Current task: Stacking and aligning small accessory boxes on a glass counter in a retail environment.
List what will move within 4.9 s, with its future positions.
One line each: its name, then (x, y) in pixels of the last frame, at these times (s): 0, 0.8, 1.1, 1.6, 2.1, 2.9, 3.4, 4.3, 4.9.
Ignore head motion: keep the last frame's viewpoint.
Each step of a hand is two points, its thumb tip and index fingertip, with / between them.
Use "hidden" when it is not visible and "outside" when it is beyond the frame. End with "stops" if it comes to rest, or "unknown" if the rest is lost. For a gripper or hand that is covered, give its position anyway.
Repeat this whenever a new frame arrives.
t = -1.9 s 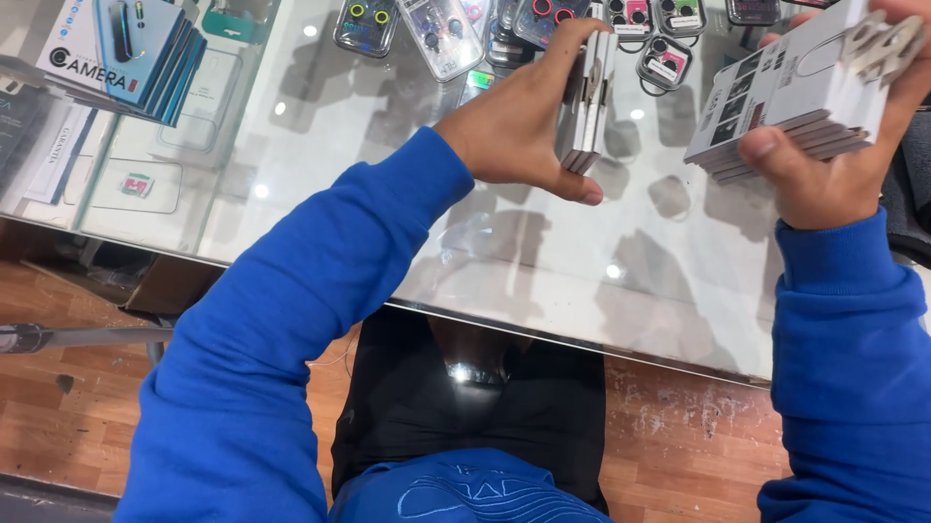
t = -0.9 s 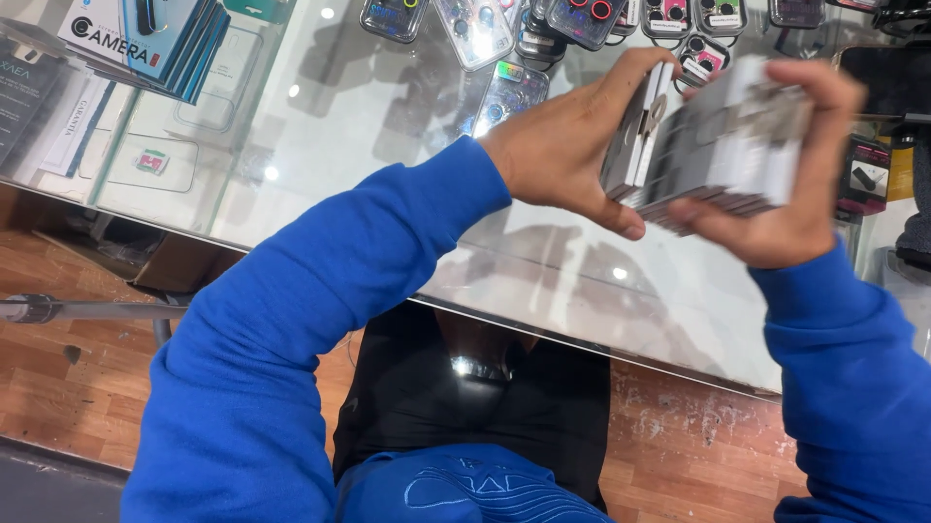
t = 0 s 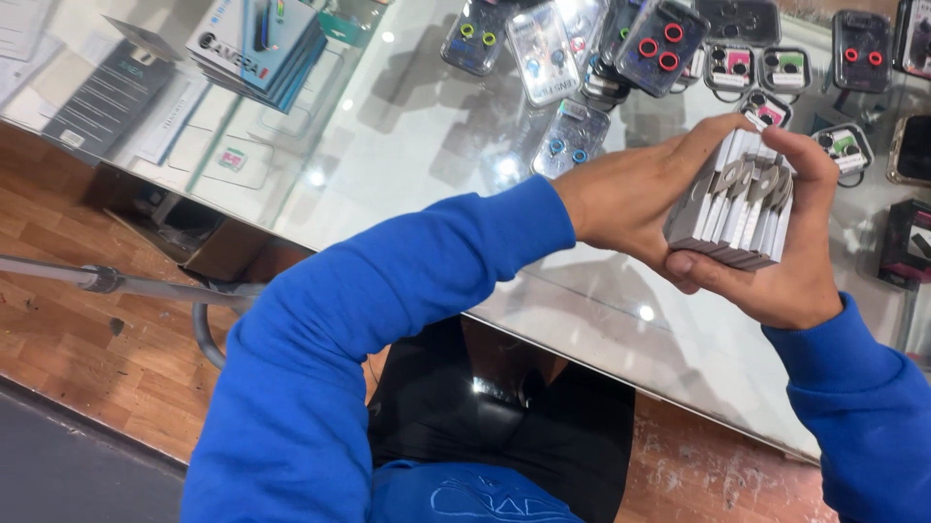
stack of white accessory boxes: (739, 200) (800, 203) (743, 209) (726, 207) (733, 203) (747, 163) (754, 186) (738, 161) (731, 178)
thin bunch of white accessory boxes: (704, 189) (696, 168) hidden hidden hidden hidden hidden hidden hidden
left hand: (695, 289)/(747, 128) (691, 290)/(745, 111) (688, 301)/(750, 125) (689, 287)/(755, 109) (683, 260)/(751, 109) (708, 234)/(729, 141) (691, 228)/(735, 148) (741, 252)/(764, 90) (720, 271)/(778, 120)
right hand: (682, 262)/(777, 138) (768, 239)/(795, 155) (695, 260)/(763, 165) (710, 314)/(767, 141) (708, 275)/(783, 134) (722, 223)/(798, 112) (700, 251)/(790, 128) (658, 269)/(766, 184) (712, 258)/(778, 193)

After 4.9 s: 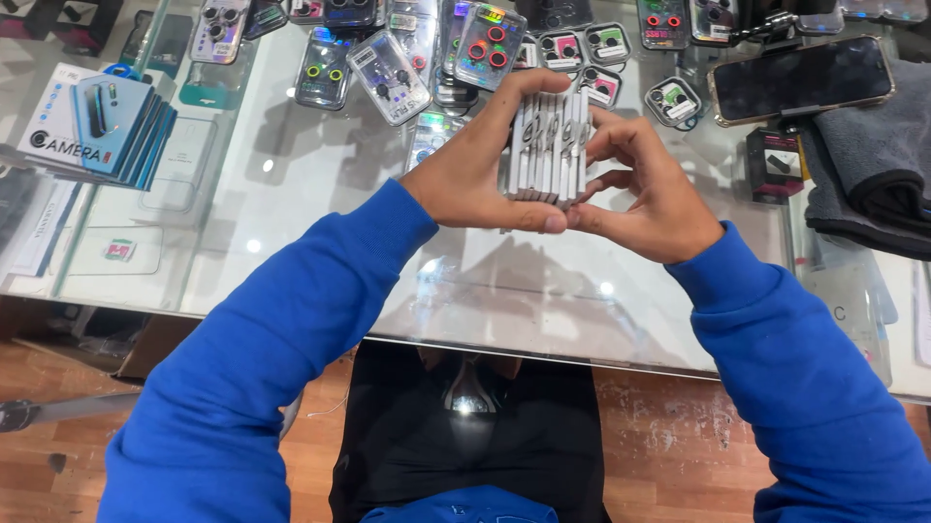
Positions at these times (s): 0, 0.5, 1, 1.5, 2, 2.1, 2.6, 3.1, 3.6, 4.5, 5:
stack of white accessory boxes: (547, 145) (555, 152) (563, 157) (556, 159) (663, 153) (694, 148) (663, 163) (576, 177) (554, 166) (685, 170) (596, 183)
thin bunch of white accessory boxes: hidden hidden hidden (520, 157) (483, 151) (462, 143) (456, 150) (524, 161) (523, 161) (450, 132) (532, 155)
left hand: (560, 230)/(559, 86) (567, 230)/(563, 84) (567, 236)/(559, 90) (552, 231)/(550, 92) (502, 204)/(497, 88) (478, 198)/(470, 82) (500, 220)/(489, 93) (554, 233)/(545, 103) (556, 242)/(544, 81) (492, 208)/(476, 78) (563, 238)/(555, 101)
right hand: (564, 220)/(593, 148) (557, 229)/(587, 89) (540, 231)/(580, 93) (536, 237)/(575, 102) (626, 211)/(716, 48) (641, 202)/(713, 67) (599, 227)/(633, 122) (530, 242)/(560, 133) (528, 240)/(559, 102) (638, 233)/(680, 123) (545, 244)/(573, 137)

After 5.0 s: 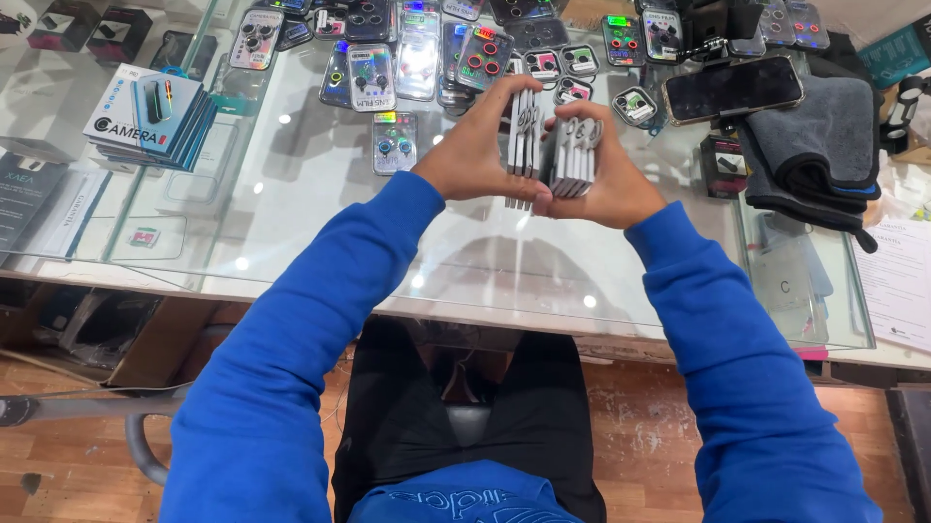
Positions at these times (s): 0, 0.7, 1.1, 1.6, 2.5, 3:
stack of white accessory boxes: (575, 154) (576, 152) (642, 152) (592, 162) (560, 153) (565, 155)
thin bunch of white accessory boxes: (524, 134) (502, 136) (472, 128) (529, 141) (535, 145) (539, 146)
left hand: (550, 199)/(541, 92) (524, 203)/(518, 90) (504, 194)/(494, 74) (550, 214)/(546, 92) (562, 224)/(558, 87) (565, 222)/(558, 91)
right hand: (535, 206)/(556, 118) (551, 209)/(580, 94) (598, 209)/(639, 102) (544, 212)/(577, 121) (535, 216)/(563, 105) (538, 215)/(564, 108)

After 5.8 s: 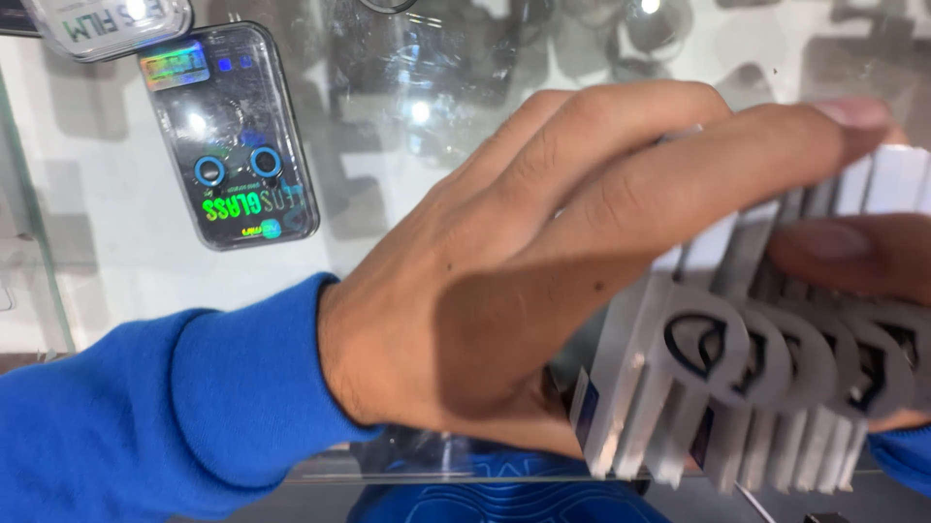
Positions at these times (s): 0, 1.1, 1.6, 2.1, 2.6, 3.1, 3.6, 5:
stack of white accessory boxes: (749, 341) (868, 434) (812, 477) (839, 500) hidden hidden hidden (694, 416)
thin bunch of white accessory boxes: hidden (595, 300) (671, 418) (618, 361) (561, 299) (638, 456) hidden hidden

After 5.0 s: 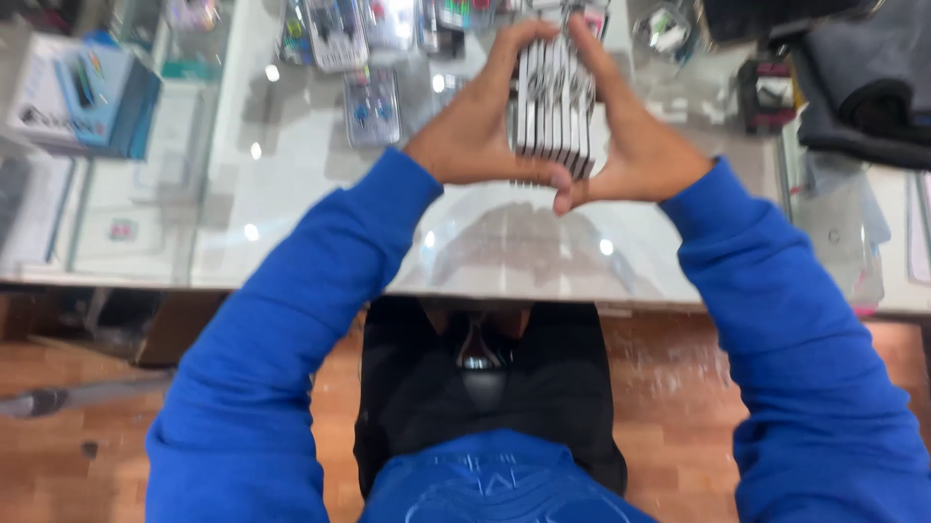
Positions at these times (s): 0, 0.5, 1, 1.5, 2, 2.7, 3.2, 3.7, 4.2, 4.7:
stack of white accessory boxes: (553, 105) (567, 88) (567, 85) (562, 90) (585, 82) (570, 83) (570, 81) (562, 89) (560, 84) (550, 80)
left hand: (573, 177)/(560, 19) (581, 171)/(564, 13) (577, 169)/(564, 17) (571, 163)/(565, 13) (576, 168)/outside (585, 179)/outside (588, 166)/outside (570, 174)/outside (584, 165)/outside (566, 163)/outside
right hand: (561, 200)/(581, 17) (553, 194)/(591, 6) (554, 198)/(592, 11) (543, 194)/outside (552, 189)/(599, 4) (536, 185)/outside (528, 178)/(603, 2) (536, 206)/(593, 10) (545, 191)/(599, 0) (547, 174)/(589, 6)

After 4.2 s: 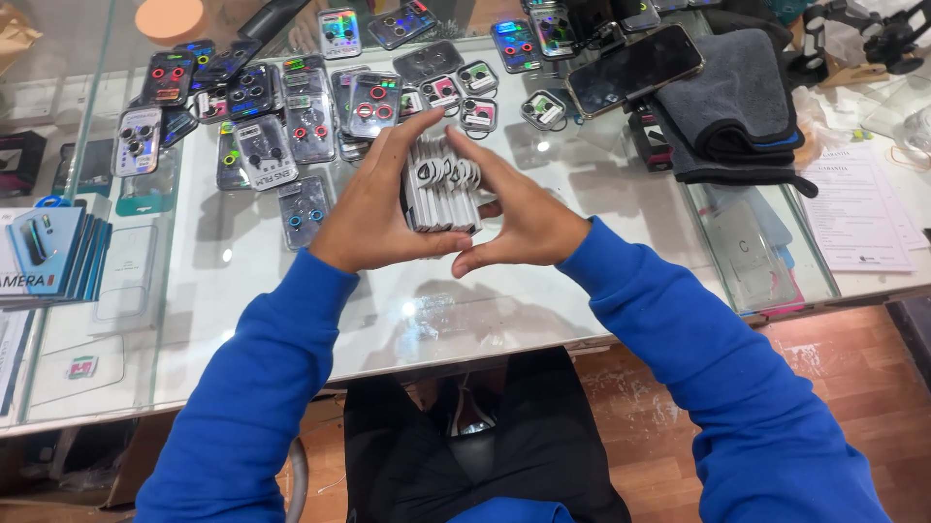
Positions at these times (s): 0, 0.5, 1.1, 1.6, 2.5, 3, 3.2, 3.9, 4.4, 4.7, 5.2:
stack of white accessory boxes: (442, 186) (435, 184) (440, 187) (438, 189) (439, 184) (436, 182) (436, 182) (437, 186) (440, 183) (436, 182) (393, 166)
single white accessory box: hidden hidden hidden hidden hidden hidden hidden hidden hidden (470, 182) (516, 147)
left hand: (477, 244)/(441, 102) (460, 246)/(420, 103) (458, 262)/(434, 137) (459, 249)/(432, 144) (463, 242)/(429, 139) (460, 240)/(423, 138) (464, 241)/(426, 137) (466, 244)/(426, 152) (467, 240)/(429, 143) (459, 231)/(418, 142) (437, 217)/(381, 127)
right hand: (456, 269)/(461, 120) (454, 254)/(455, 124) (452, 256)/(452, 147) (458, 269)/(452, 145) (456, 258)/(452, 136) (455, 256)/(445, 139) (449, 258)/(445, 136) (452, 259)/(442, 132) (450, 259)/(441, 132) (459, 257)/(451, 134) (503, 222)/(501, 104)

